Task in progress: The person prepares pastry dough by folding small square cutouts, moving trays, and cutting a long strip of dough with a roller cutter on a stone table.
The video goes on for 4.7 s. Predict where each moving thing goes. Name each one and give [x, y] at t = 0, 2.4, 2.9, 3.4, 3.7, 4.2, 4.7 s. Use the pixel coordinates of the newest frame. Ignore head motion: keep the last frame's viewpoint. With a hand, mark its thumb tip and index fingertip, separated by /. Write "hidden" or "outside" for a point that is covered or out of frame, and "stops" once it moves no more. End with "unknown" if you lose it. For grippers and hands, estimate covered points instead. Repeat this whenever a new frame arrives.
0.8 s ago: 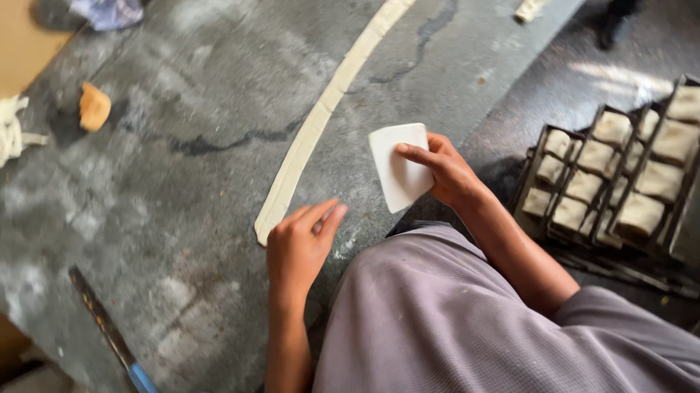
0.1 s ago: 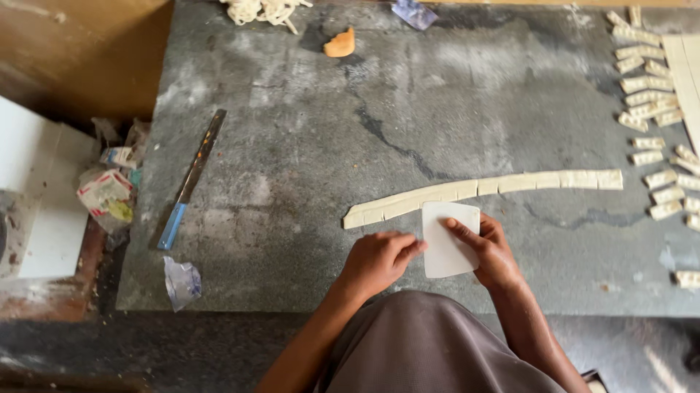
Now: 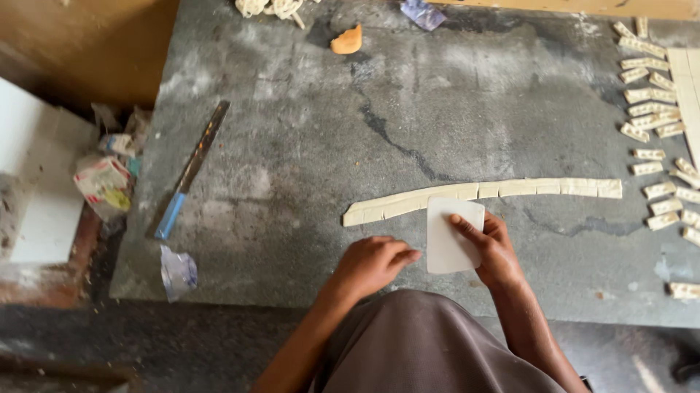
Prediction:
roller cutter with black handle: hidden outside outside [419, 102] [419, 191] [397, 191] [415, 223]
right hand: [457, 218]/[451, 216] outside outside unknown

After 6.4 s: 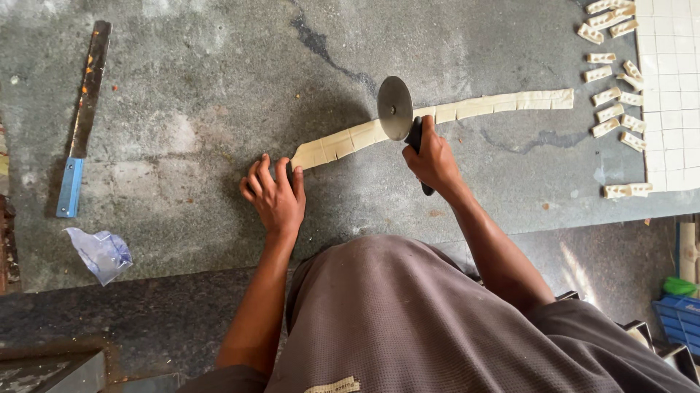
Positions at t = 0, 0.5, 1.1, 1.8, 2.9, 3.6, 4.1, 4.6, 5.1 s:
roller cutter with black handle: [405, 122] [415, 156] [432, 117] [477, 120] [481, 130] [464, 105] [470, 108] [461, 110] [509, 144]
right hand: [411, 148]/[421, 132] [422, 175]/[433, 159] [438, 142]/[449, 127] [474, 149]/[489, 136] [483, 155]/[495, 140] [467, 129]/[477, 114] [474, 131]/[486, 116] [469, 137]/[477, 122] [499, 168]/[513, 156]

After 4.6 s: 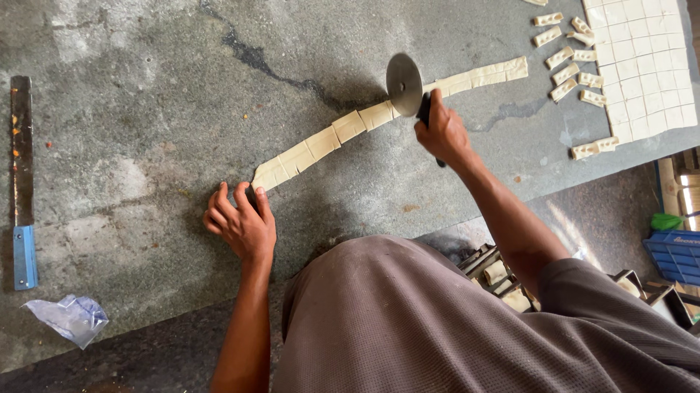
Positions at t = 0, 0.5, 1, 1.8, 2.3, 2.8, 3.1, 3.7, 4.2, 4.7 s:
roller cutter with black handle: [413, 98] [465, 127] [474, 139] [441, 96] [499, 119] [484, 85] [481, 72] [473, 94] [527, 78] [492, 67]
left hand: [258, 189]/[243, 185] [261, 189]/[245, 186] [257, 187]/[241, 185] [323, 197]/[298, 199] [320, 192]/[299, 195] [319, 193]/[296, 197] [320, 193]/[298, 198] [320, 193]/[299, 201] [333, 188]/[316, 189] [384, 170]/[365, 168]
right hand: [427, 124]/[432, 107] [460, 152]/[472, 138] [471, 163]/[486, 147] [447, 112]/[457, 94] [494, 142]/[505, 128] [488, 108]/[500, 91] [481, 96]/[494, 82] [478, 117]/[488, 102] [522, 102]/[538, 88] [494, 88]/[506, 70]

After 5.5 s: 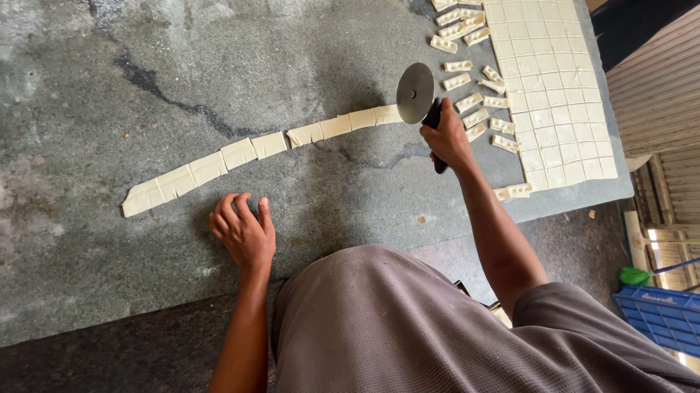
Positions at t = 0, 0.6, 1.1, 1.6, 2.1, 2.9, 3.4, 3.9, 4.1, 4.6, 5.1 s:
roller cutter with black handle: [423, 108] [422, 122] [459, 97] [448, 96] [452, 100] [428, 184] [420, 175] stops
small square dough piece: hidden hidden hidden hidden hidden [436, 110] [436, 110] [424, 111] [428, 110] [443, 109] [257, 102]
left hand: [264, 199]/[246, 195] [264, 199]/[246, 196] [264, 198]/[246, 195] [265, 198]/[247, 196] [266, 197]/[247, 195] [264, 198]/[245, 196] [272, 207]/[245, 197] [270, 207]/[240, 199] [274, 203]/[245, 196] [274, 210]/[256, 202] [155, 190]/[142, 171]
right hand: [425, 128]/[437, 113] [431, 141]/[437, 123] [460, 119]/[474, 104] [454, 118]/[462, 104] [453, 123]/[465, 112] [437, 197]/[442, 184] [439, 114]/[434, 85] [427, 119]/[423, 102] [426, 115]/[427, 106] [443, 115]/[446, 114] [276, 135]/[273, 94]

